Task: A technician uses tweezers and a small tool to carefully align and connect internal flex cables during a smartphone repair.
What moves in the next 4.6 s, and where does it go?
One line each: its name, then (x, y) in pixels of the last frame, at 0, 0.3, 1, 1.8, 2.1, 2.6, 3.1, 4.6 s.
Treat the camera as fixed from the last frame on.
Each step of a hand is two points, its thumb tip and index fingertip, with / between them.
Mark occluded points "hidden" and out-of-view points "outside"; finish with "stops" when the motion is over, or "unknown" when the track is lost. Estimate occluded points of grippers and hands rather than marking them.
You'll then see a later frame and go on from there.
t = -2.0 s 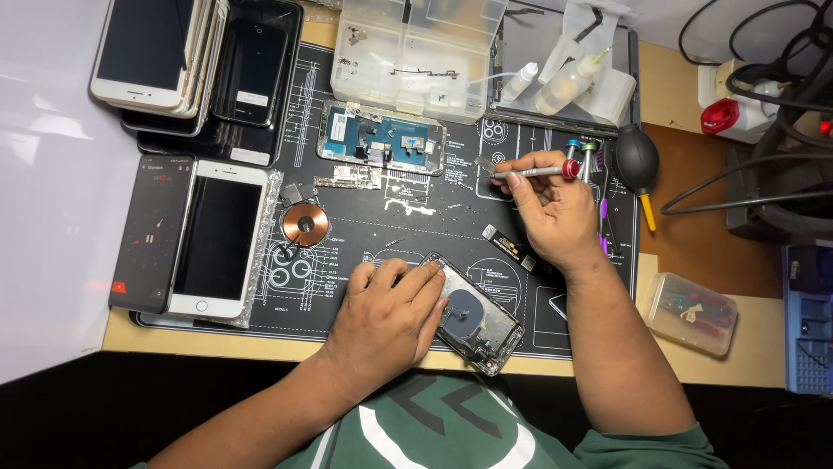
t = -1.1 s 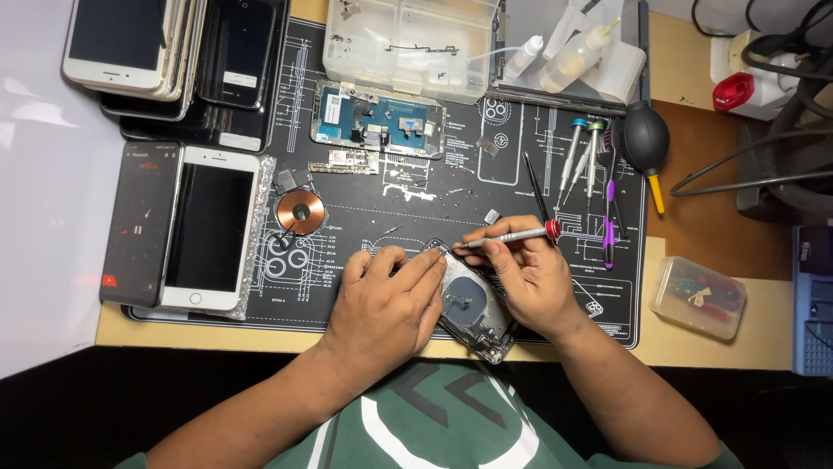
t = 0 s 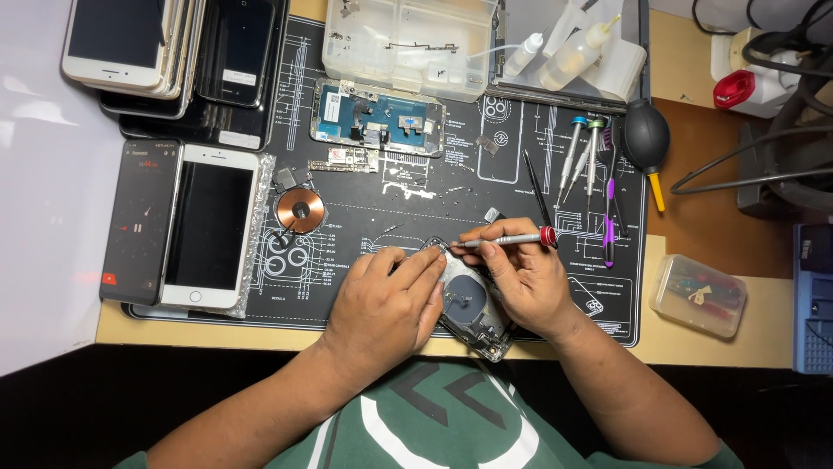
red-capped silver precision screwdriver: (510, 240) (512, 242) (510, 247) (510, 249) (509, 252) (509, 256) (506, 260) (476, 248)
right hand: (484, 243)/(483, 236) (486, 245)/(483, 239) (485, 249)/(483, 244) (484, 251)/(482, 245) (483, 253)/(481, 247) (484, 258)/(482, 252) (480, 261)/(479, 258) (454, 251)/(475, 232)

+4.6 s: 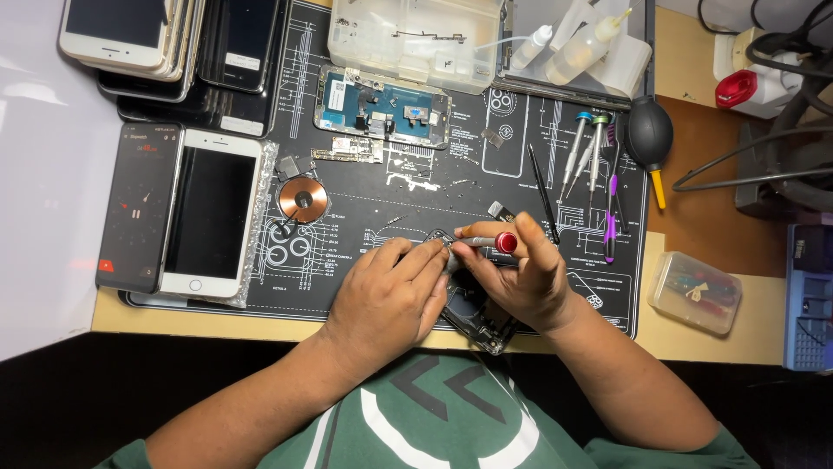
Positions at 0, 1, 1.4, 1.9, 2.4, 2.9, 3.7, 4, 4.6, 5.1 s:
right hand: (459, 244)/(482, 225) (476, 244)/(472, 218) (471, 244)/(468, 212) (472, 245)/(467, 209) (470, 243)/(465, 210) (477, 239)/(474, 210) (465, 246)/(464, 224) (470, 248)/(459, 227) (467, 246)/(461, 216) (469, 255)/(466, 235)

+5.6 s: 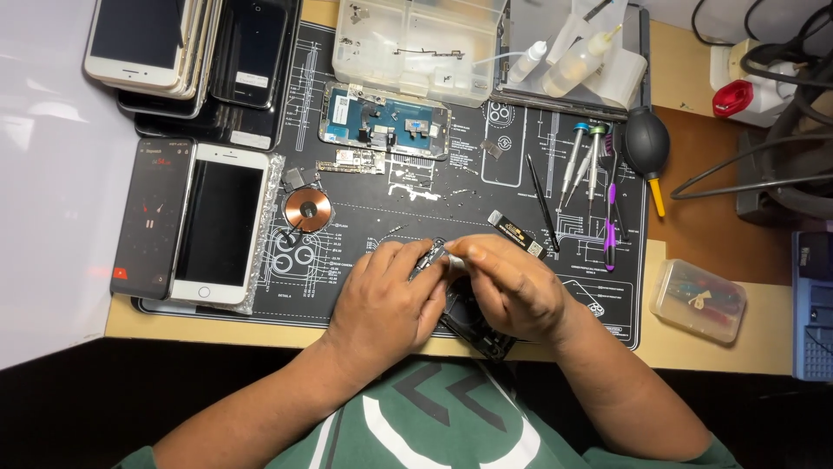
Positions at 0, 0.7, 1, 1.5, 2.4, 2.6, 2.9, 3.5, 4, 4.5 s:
red-capped silver precision screwdriver: (475, 256) (478, 254) (481, 251) (561, 173) (561, 115) (560, 120) (545, 134) (531, 163) (510, 170) (509, 175)
right hand: (463, 264)/(458, 251) (464, 260)/(473, 244) (463, 256)/(485, 229) (529, 186)/(519, 182) (530, 145)/(547, 95) (547, 142)/(546, 102) (526, 153)/(573, 97) (503, 172)/(507, 159) (485, 180)/(487, 173) (484, 184)/(487, 177)

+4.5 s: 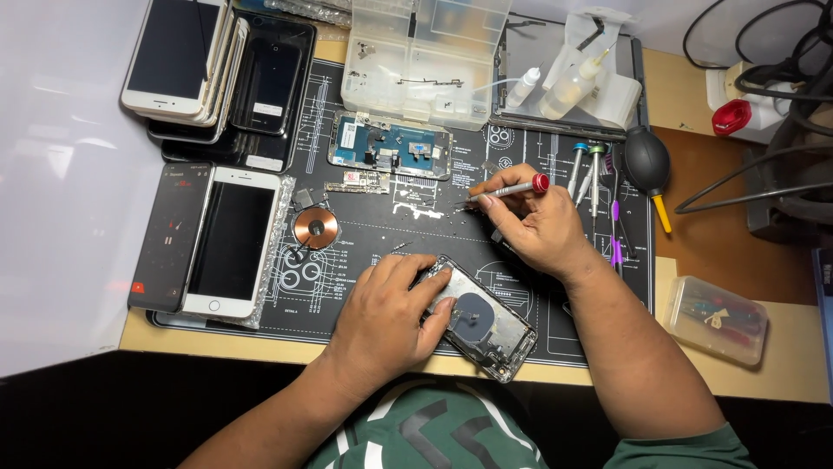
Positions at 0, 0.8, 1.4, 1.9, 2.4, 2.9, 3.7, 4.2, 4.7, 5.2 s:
red-capped silver precision screwdriver: (509, 190) (508, 192) (500, 202) (548, 184) (540, 187) (537, 189) (529, 191) (524, 193) (527, 194) (531, 200)
right hand: (485, 199)/(487, 193) (486, 203)/(489, 194) (477, 209)/(480, 202) (522, 188)/(528, 184) (515, 191)/(521, 186) (512, 195)/(517, 189) (505, 198)/(508, 189) (499, 201)/(501, 188) (501, 200)/(505, 192) (506, 208)/(513, 208)

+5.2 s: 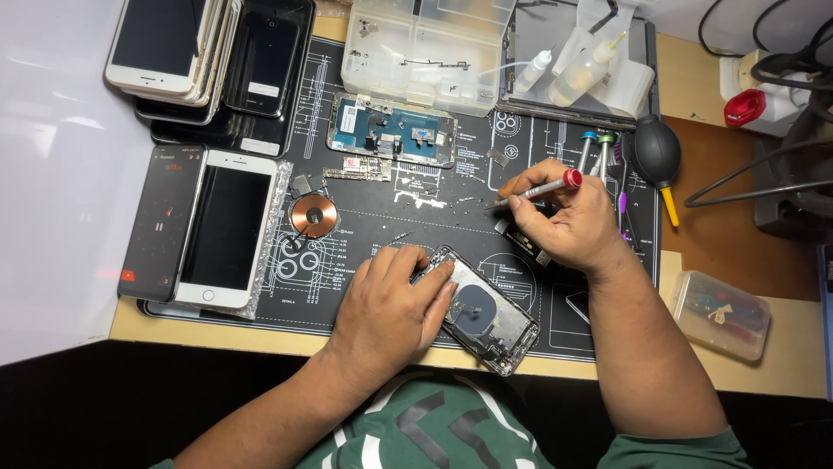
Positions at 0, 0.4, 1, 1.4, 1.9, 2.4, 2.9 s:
red-capped silver precision screwdriver: (539, 190) (546, 185) (553, 180) (550, 182) (556, 185) (527, 257) (519, 262)
right hand: (513, 198)/(520, 198) (523, 193)/(528, 193) (533, 189)/(538, 187) (529, 189)/(533, 188) (528, 194)/(533, 192) (495, 261)/(497, 263) (490, 265)/(493, 267)

